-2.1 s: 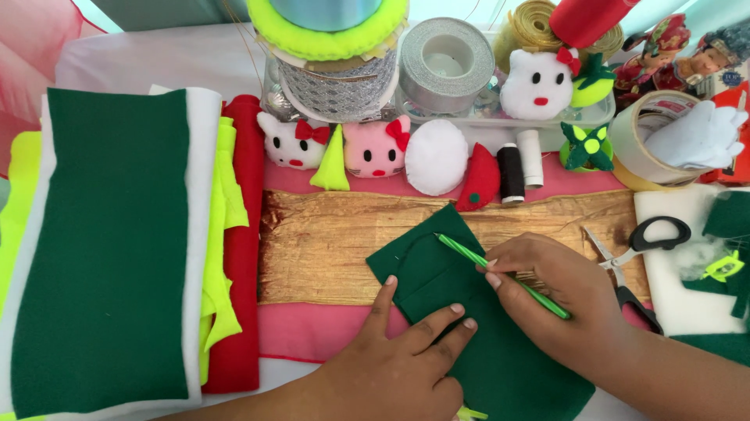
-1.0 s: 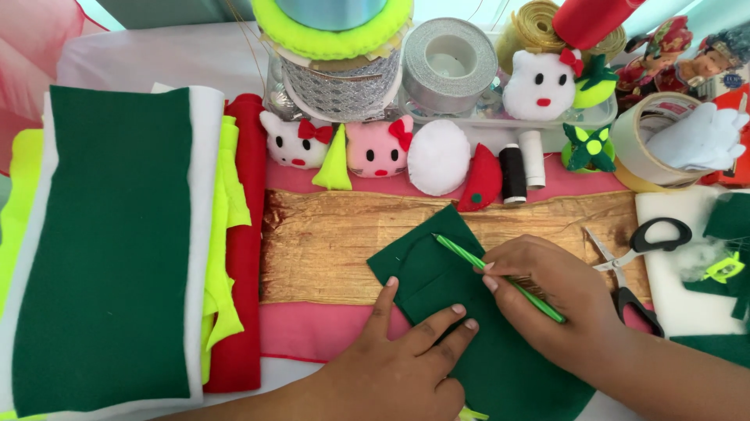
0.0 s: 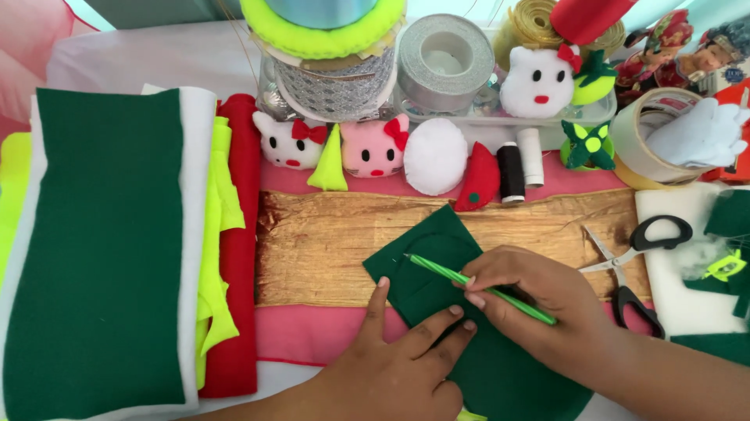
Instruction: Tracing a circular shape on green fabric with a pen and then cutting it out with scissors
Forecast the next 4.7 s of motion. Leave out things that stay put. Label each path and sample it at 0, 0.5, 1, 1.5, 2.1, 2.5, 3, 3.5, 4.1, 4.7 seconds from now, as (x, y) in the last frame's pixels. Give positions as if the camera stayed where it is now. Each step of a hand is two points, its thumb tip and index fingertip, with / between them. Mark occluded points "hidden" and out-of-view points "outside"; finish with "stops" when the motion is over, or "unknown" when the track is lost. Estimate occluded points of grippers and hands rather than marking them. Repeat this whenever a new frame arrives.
dark green felt strip: (478, 320) (474, 345) (475, 347) (475, 348) (475, 350) (475, 348) (476, 348) (485, 325) (484, 317) (489, 333)
green striped pen: (480, 289) (471, 311) (472, 305) (475, 315) (478, 318) (478, 316) (481, 315) (516, 287) (565, 225) (520, 235)
yellow-green pen cap: (471, 415) (470, 416) (470, 416) (470, 416) (469, 417) (470, 416) (470, 417) (469, 418) (450, 334) (426, 229)
left hand: (462, 384)/(433, 394) (455, 378)/(429, 394) (457, 380)/(429, 393) (452, 376)/(427, 396) (451, 376)/(427, 397) (452, 380)/(426, 395) (456, 381)/(428, 396) (462, 386)/(430, 397) (464, 414)/(478, 392) (404, 240)/(417, 259)
right hand: (482, 297)/(469, 292) (471, 318)/(463, 313) (470, 309)/(464, 308) (466, 320)/(465, 318) (469, 324)/(469, 324) (470, 321)/(464, 320) (472, 319)/(470, 318) (514, 291)/(507, 285) (544, 250)/(524, 244) (493, 285)/(504, 262)

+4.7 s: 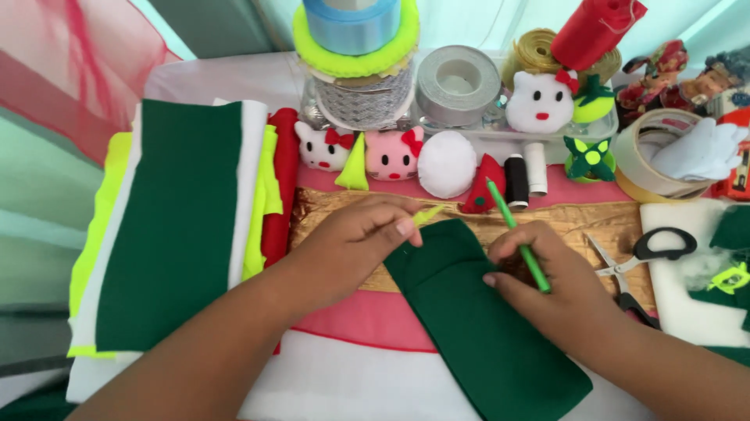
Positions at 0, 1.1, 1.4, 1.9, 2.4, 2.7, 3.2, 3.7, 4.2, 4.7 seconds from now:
dark green felt strip: (486, 322) (490, 294) (481, 294) (502, 283) (501, 294) (490, 298) (491, 299) (488, 297) stops
green striped pen: (518, 234) (593, 215) (593, 220) (603, 211) (559, 233) (498, 252) (492, 260) (494, 257) (502, 252) (485, 264)
yellow-green pen cap: (427, 215) (481, 278) (476, 273) (492, 307) (446, 322) (428, 315) stops
left hand: (407, 222)/(419, 242) (458, 281)/(472, 297) (452, 279)/(467, 290) (468, 311)/(475, 336) (421, 315)/(416, 318) (392, 317)/(408, 306) (388, 313)/(400, 310) stops
right hand: (492, 279)/(502, 258) (544, 258)/(579, 232) (539, 264)/(577, 241) (551, 253)/(577, 235) (565, 251)/(530, 217) (503, 255)/(477, 253) (486, 264)/(482, 264) (487, 263)/(483, 259) (498, 259)/(495, 251) (482, 272)/(479, 265)

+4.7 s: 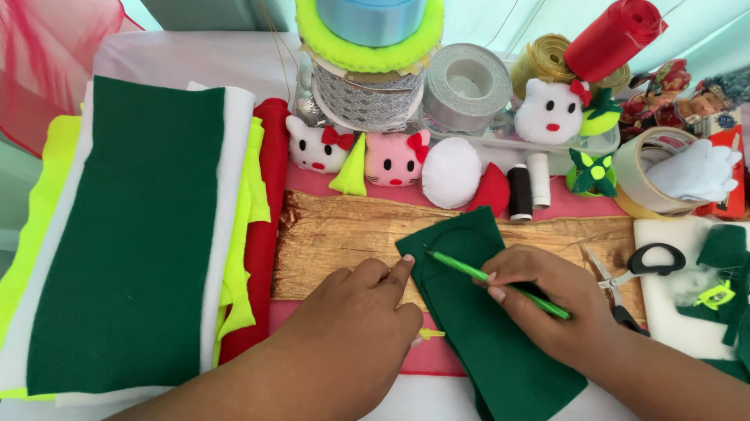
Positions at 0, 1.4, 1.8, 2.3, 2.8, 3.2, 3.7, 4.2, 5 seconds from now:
dark green felt strip: (492, 317) (492, 317) (492, 317) (492, 317) (493, 317) (490, 318) (487, 319) (486, 319) (478, 323)
green striped pen: (498, 284) (504, 274) (501, 281) (499, 282) (509, 277) (500, 284) (491, 285) (490, 288) (485, 304)
yellow-green pen cap: (430, 334) (430, 335) (430, 335) (430, 335) (444, 321) (429, 309) (423, 315) (422, 318) (419, 323)
left hand: (391, 336)/(397, 334) (385, 337)/(392, 337) (386, 337)/(394, 333) (389, 338)/(394, 335) (424, 323)/(409, 318) (411, 313)/(400, 308) (404, 315)/(397, 309) (403, 320)/(398, 312) (401, 324)/(393, 320)
right hand: (494, 292)/(491, 284) (498, 278)/(497, 273) (498, 287)/(493, 283) (494, 288)/(490, 281) (508, 284)/(500, 277) (498, 294)/(487, 294) (486, 293)/(481, 292) (491, 294)/(481, 294) (482, 315)/(476, 311)

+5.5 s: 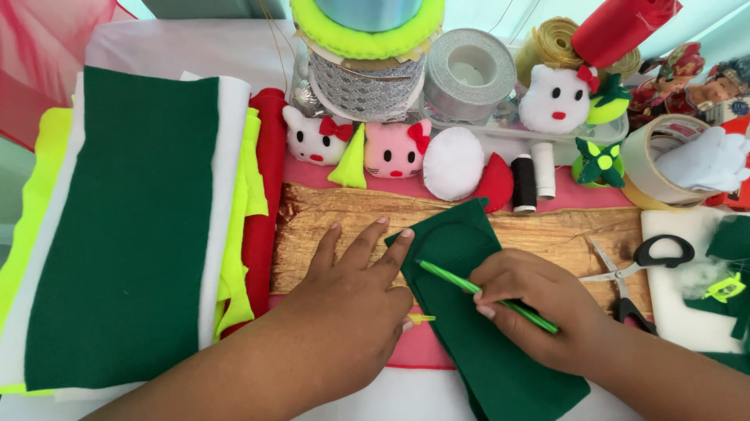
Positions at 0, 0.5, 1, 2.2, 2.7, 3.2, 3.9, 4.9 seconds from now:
dark green felt strip: (480, 318) (480, 320) (482, 320) (518, 353) (516, 355) (503, 338) (502, 335) (516, 353)
green striped pen: (487, 296) (490, 299) (491, 297) (636, 303) (550, 269) (494, 283) (496, 295) (564, 351)
yellow-green pen cap: (421, 318) (420, 318) (421, 317) (433, 223) (425, 227) (430, 223) (430, 224) (461, 311)
left hand: (401, 319)/(393, 315) (401, 318)/(391, 315) (401, 318)/(392, 314) (411, 238)/(410, 227) (415, 244)/(411, 219) (413, 237)/(393, 256) (415, 240)/(398, 257) (439, 311)/(456, 311)
right hand: (485, 307)/(481, 303) (485, 310)/(480, 306) (488, 308)/(483, 305) (698, 316)/(637, 298) (548, 295)/(537, 268) (502, 293)/(492, 289) (507, 304)/(493, 308) (561, 345)/(549, 342)

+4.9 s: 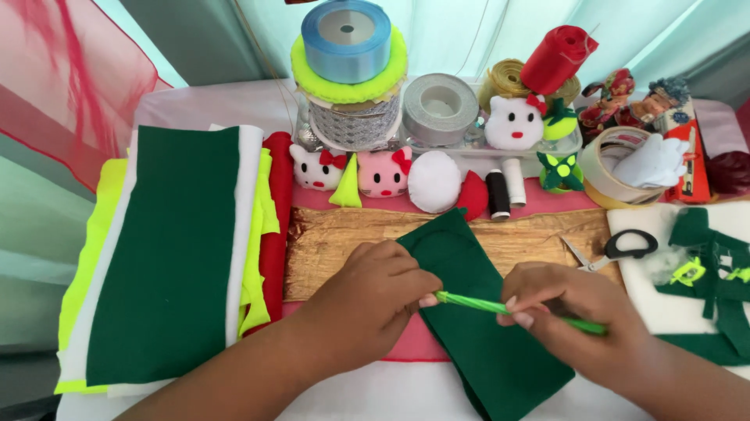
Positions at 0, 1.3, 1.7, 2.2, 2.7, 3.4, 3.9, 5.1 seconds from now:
dark green felt strip: (483, 320) (480, 321) (480, 322) (484, 315) (475, 309) (475, 310) (422, 259) (463, 309)
green striped pen: (516, 311) (429, 55) stops
black-handled scissors: (600, 263) (600, 263) (600, 263) (595, 274) (585, 274) (553, 271) (548, 268) (556, 215)
left hand: (423, 298)/(437, 297) (418, 280)/(398, 246) (407, 274)/(414, 240) (413, 283)/(427, 229) (410, 268)/(428, 228) (423, 279)/(441, 231) (400, 228)/(396, 197) (427, 326)/(458, 270)
right hand: (519, 311)/(507, 307) (466, 78)/(491, 19) (541, 195)/(531, 196) (608, 284)/(621, 264) (580, 275)/(591, 274) (592, 285)/(602, 281) (585, 304)/(576, 271) (522, 256)/(544, 205)

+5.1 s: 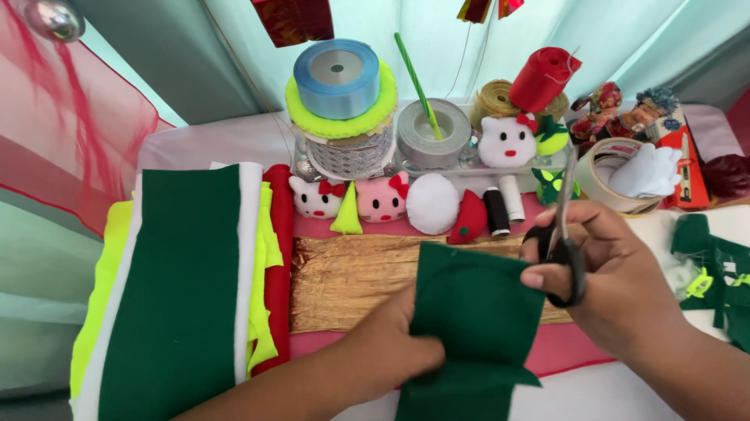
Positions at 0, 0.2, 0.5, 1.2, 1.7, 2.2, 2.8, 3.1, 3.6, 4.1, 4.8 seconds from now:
dark green felt strip: (471, 333) (480, 333) (490, 339) (422, 293) (426, 292) (428, 293) (427, 291) (426, 290) (436, 303) (436, 300) (447, 303)
black-handled scissors: (558, 234) (560, 238) (599, 234) (522, 276) (517, 293) (514, 294) (510, 288) (505, 286) (512, 290) (510, 288) (516, 287)
left hand: (436, 353)/(463, 293) (490, 359)/(499, 316) (480, 326)/(481, 280) (400, 252)/(407, 239) (402, 259)/(411, 240) (402, 262)/(411, 241) (400, 261)/(411, 240) (399, 259)/(410, 240) (412, 273)/(426, 256) (411, 270)/(422, 249) (428, 283)/(446, 267)
right hand: (527, 277)/(545, 224) (525, 279)/(544, 228) (553, 273)/(598, 230) (508, 310)/(505, 268) (512, 322)/(491, 282) (507, 322)/(487, 285) (506, 315)/(487, 279) (504, 316)/(488, 276) (508, 319)/(497, 275) (508, 321)/(496, 277) (517, 313)/(495, 236)

